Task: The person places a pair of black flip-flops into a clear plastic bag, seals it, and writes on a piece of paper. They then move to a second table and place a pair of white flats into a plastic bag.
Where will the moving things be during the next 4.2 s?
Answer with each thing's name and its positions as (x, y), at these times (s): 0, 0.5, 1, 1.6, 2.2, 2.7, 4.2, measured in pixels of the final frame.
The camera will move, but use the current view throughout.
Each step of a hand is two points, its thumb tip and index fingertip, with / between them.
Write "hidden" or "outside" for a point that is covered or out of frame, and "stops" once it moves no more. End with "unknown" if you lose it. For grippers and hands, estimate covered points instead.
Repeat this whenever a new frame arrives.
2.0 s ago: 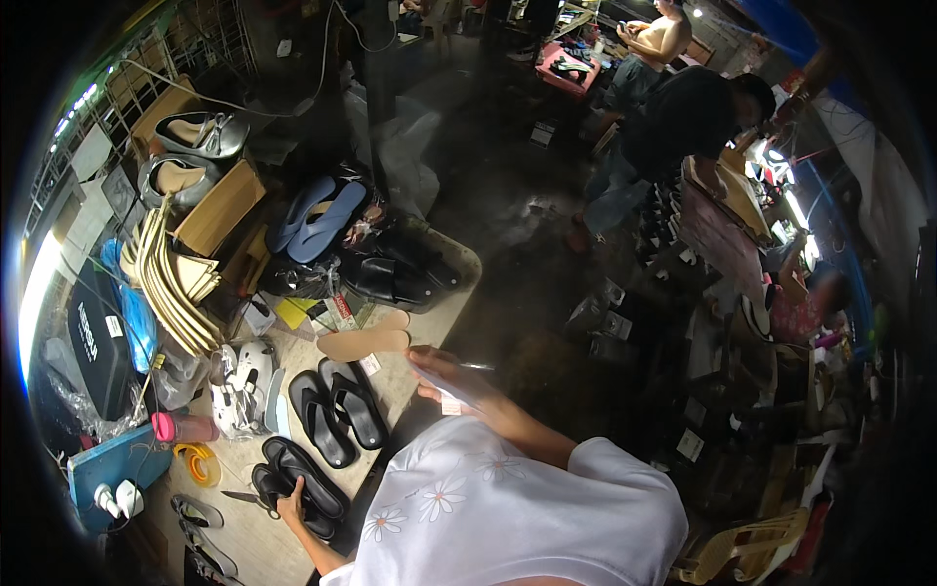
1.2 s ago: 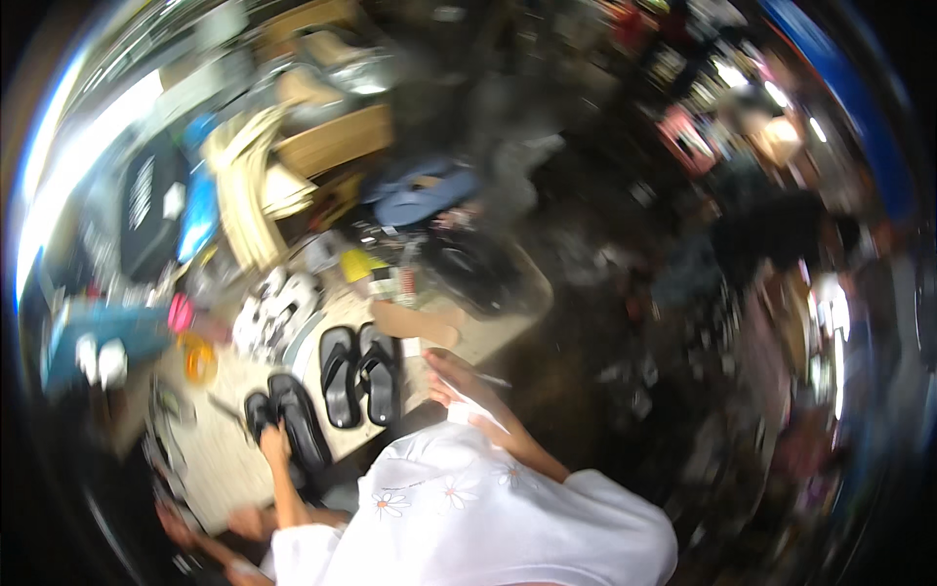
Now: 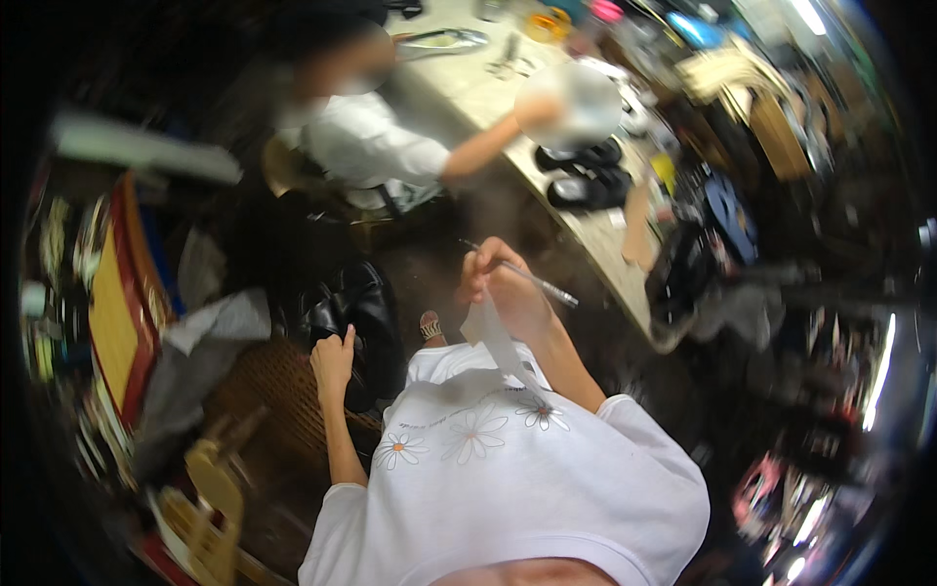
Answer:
black sandal: (372, 325) (545, 220) (593, 166) (562, 160) (574, 161) stops
black sandal: (328, 331) (508, 184) (566, 131) (542, 127) (555, 123) (538, 130) (538, 130)
clear plastic bag: hidden hidden hidden hidden (630, 43) (627, 58) (637, 85)
white paper slips: (498, 340) (650, 347) (727, 233) (673, 201) (648, 177) (654, 169) (691, 114)
pen: (527, 275) (687, 326) (742, 246) (670, 197) hidden hidden hidden
left hand: (351, 327)/(339, 351) (535, 200)/(504, 202) (599, 145)/(573, 143) (575, 134)/(548, 133) (594, 124)/(572, 120) (634, 68)/(636, 67) (592, 38)/(582, 47)
right hand: (482, 275)/(480, 264) (705, 315)/(678, 286) (734, 214)/(733, 209) (669, 181)/(670, 177) (649, 156)/(650, 154) (654, 154)/(653, 146) (690, 147)/(678, 144)

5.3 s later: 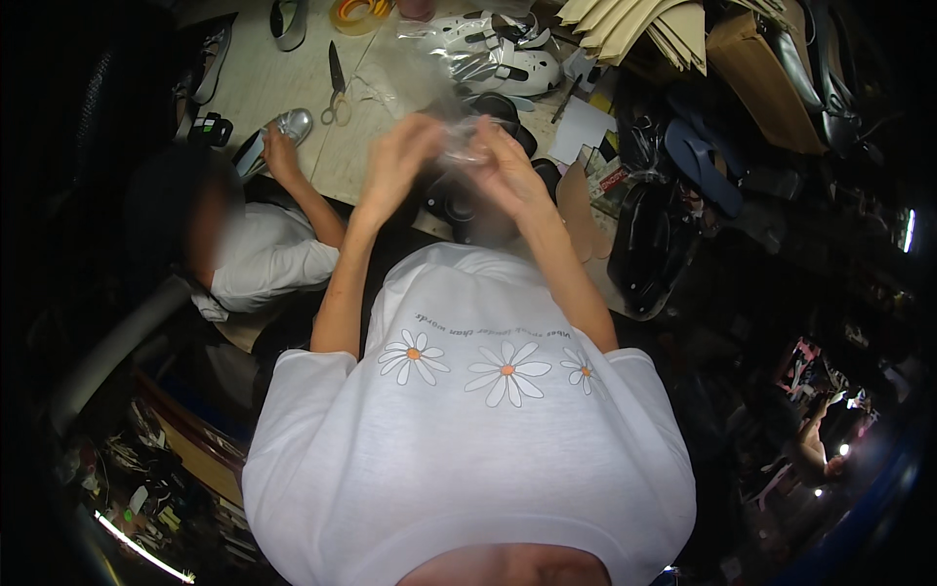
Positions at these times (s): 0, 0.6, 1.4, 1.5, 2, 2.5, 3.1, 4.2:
black sandal: (471, 183) (471, 183) (524, 175) (568, 159) (550, 182) (537, 195) (541, 159) (588, 197)
clear plastic bag: (432, 110) (418, 129) (401, 78) (413, 67) (474, 61) (565, 96) (510, 129) (574, 192)
left hand: (428, 134)/(427, 128) (359, 118)/(356, 106) (374, 73)/(364, 2) (370, 62)/outside (487, 128)/(571, 102) (532, 173)/(535, 122) (490, 215)/(505, 187) (537, 268)/(547, 257)
right hand: (484, 120)/(488, 129) (505, 124)/(496, 137) (514, 201)/(534, 191) (555, 231)/(580, 201) (547, 242)/(585, 200) (554, 233)/(525, 225) (543, 215)/(538, 198) (598, 237)/(602, 229)

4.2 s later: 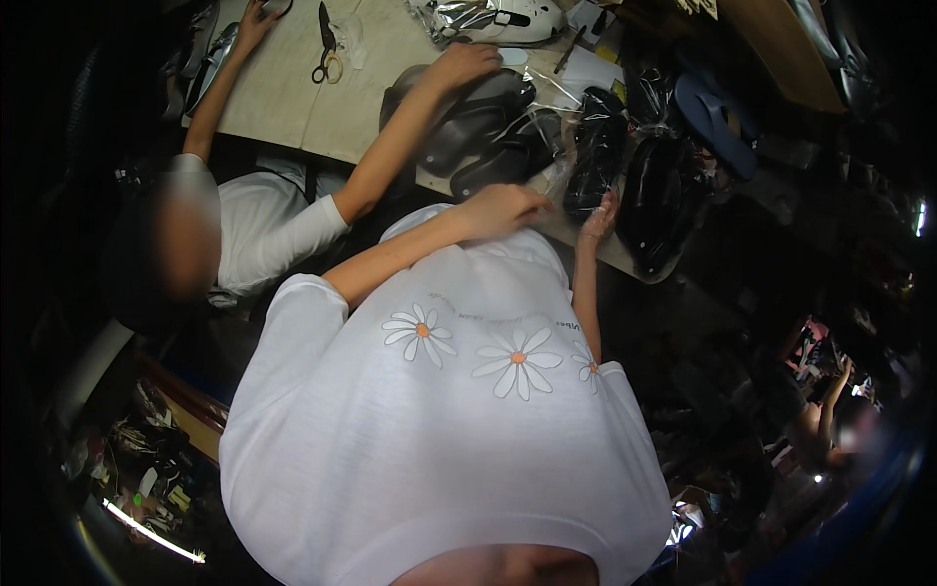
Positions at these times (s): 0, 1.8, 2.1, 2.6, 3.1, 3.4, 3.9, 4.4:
black sandal: (594, 151) (608, 135) stops
black sandal: (410, 110) (612, 312) (579, 281) (599, 240) (551, 169) (559, 131) (535, 105) (540, 94)
clear plastic bag: (578, 144) (611, 147) (603, 148) (565, 125) (558, 143) (565, 134) (554, 127) (572, 128)
left hand: (538, 223)/(549, 211) (588, 234)/(601, 192) (584, 196)/(587, 177) (553, 182)/(551, 171) (549, 216)/(552, 209) (552, 224)/(563, 219) (550, 215)/(549, 206) (586, 185)/(609, 178)
right hand: (606, 194)/(609, 185) (596, 353)/(602, 339) (582, 334)/(584, 317) (599, 294)/(588, 279) (574, 213)/(589, 195) (560, 187)/(556, 172) (545, 155)/(559, 144) (569, 203)/(564, 203)

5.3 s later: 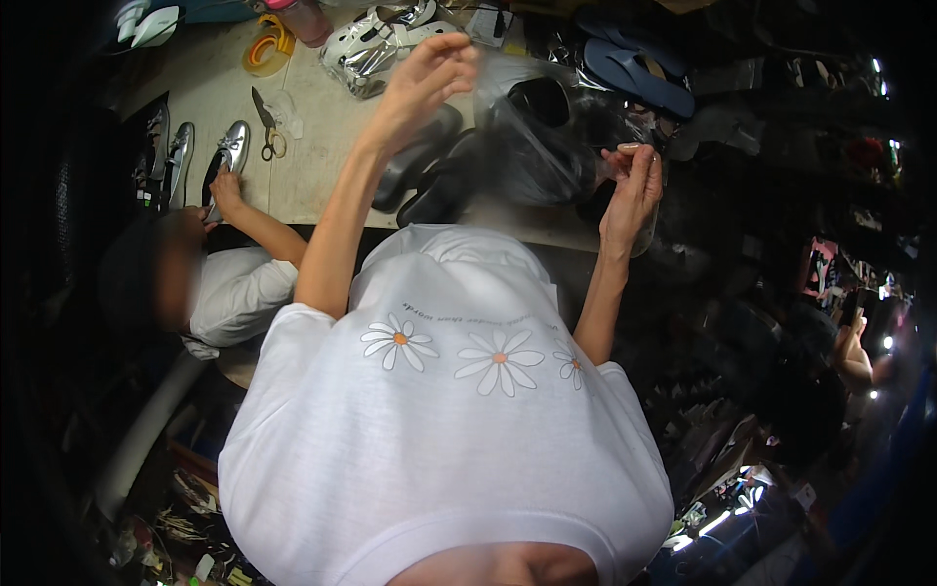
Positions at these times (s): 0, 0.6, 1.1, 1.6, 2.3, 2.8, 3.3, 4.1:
black sandal: (553, 146) (551, 148) (548, 151) (546, 159) (541, 160) (541, 154) (544, 171) (547, 197)
black sandal: (515, 141) (518, 150) (520, 149) (521, 171) (514, 165) (522, 175) (515, 174) (505, 174)
clear plastic bag: (539, 129) (540, 136) (538, 143) (545, 154) (538, 145) (543, 140) (552, 144) (555, 175)
left hand: (450, 66)/(467, 39) (520, 59)/(536, 82) (436, 120)/(445, 60) (559, 91)/(556, 97) (573, 100)/(572, 94) (535, 100)/(536, 96) (544, 90)/(571, 102) (583, 132)/(580, 87)
right hand: (652, 148)/(622, 148) (661, 141)/(625, 142) (647, 129)/(610, 151) (651, 130)/(608, 148) (569, 111)/(550, 102) (590, 111)/(572, 100) (579, 130)/(555, 139) (558, 154)/(556, 141)

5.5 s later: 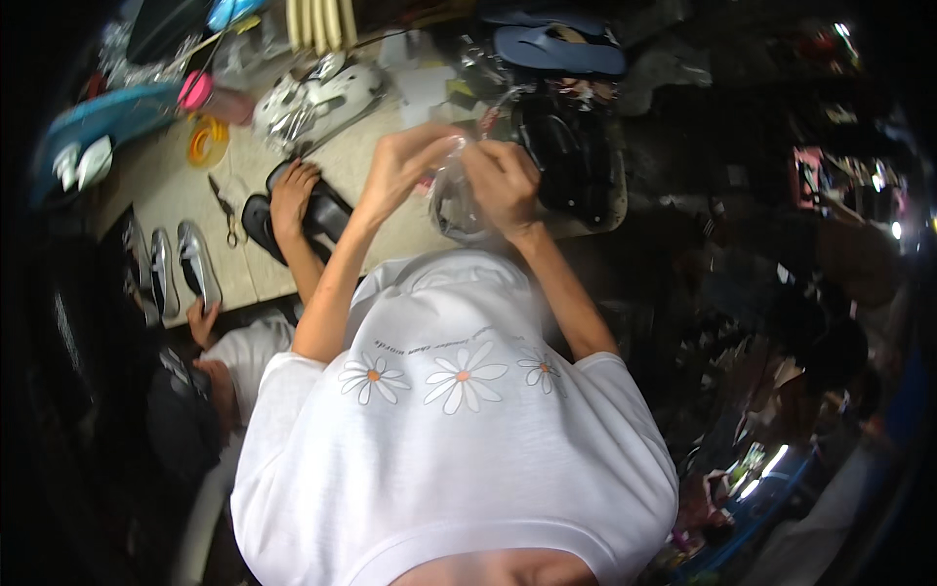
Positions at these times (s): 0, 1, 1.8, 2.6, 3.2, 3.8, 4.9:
black sandal: (476, 202) hidden hidden (579, 240) (441, 185) (432, 190) (465, 177)
black sandal: (455, 202) hidden hidden (549, 250) (424, 209) (415, 207) (443, 189)
clear plastic bag: (464, 190) (490, 230) (503, 234) (563, 237) (430, 191) (415, 189) (453, 171)
left hand: (449, 142)/(456, 138) (486, 176)/(483, 166) (503, 202)/(513, 182) (671, 348)/(709, 319) (401, 180)/(407, 168) (373, 148)/(391, 144) (440, 141)/(446, 126)
right hand: (467, 162)/(465, 148) (495, 180)/(487, 155) (520, 204)/(515, 185) (716, 346)/(734, 361) (558, 248)/(569, 224) (414, 162)/(401, 145) (491, 135)/(478, 130)

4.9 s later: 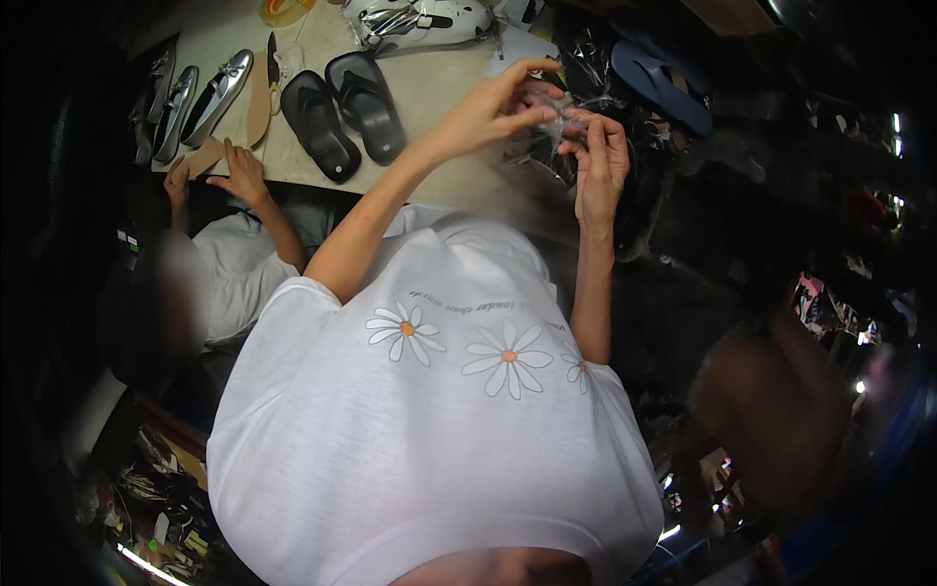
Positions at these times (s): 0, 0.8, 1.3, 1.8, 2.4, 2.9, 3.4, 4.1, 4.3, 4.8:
black sandal: (550, 149) (548, 149) (539, 145) (544, 150) (544, 151) (549, 150) (545, 162) (539, 160) (537, 167) (543, 155)
black sandal: (524, 149) (522, 148) (507, 137) (515, 150) (517, 149) (523, 148) (522, 157) (518, 156) (520, 163) (524, 151)
clear plastic bag: (542, 138) (540, 141) (529, 128) (539, 144) (536, 143) (543, 144) (538, 155) (534, 155) (535, 164) (542, 146)
left hand: (550, 106)/(558, 96) (543, 116)/(551, 105) (521, 70)/(530, 64) (535, 139)/(543, 118) (524, 111)/(534, 104) (542, 125)/(543, 108) (556, 133)/(559, 129) (556, 129)/(561, 114) (571, 131)/(585, 109) (549, 134)/(544, 114)
right hand: (592, 126)/(583, 115) (573, 126)/(576, 121) (555, 138)/(566, 127) (576, 155)/(580, 144) (572, 136)/(578, 122) (589, 132)/(602, 116) (549, 144)/(554, 124) (550, 131)/(550, 115) (542, 142)/(546, 126) (563, 127)/(567, 115)

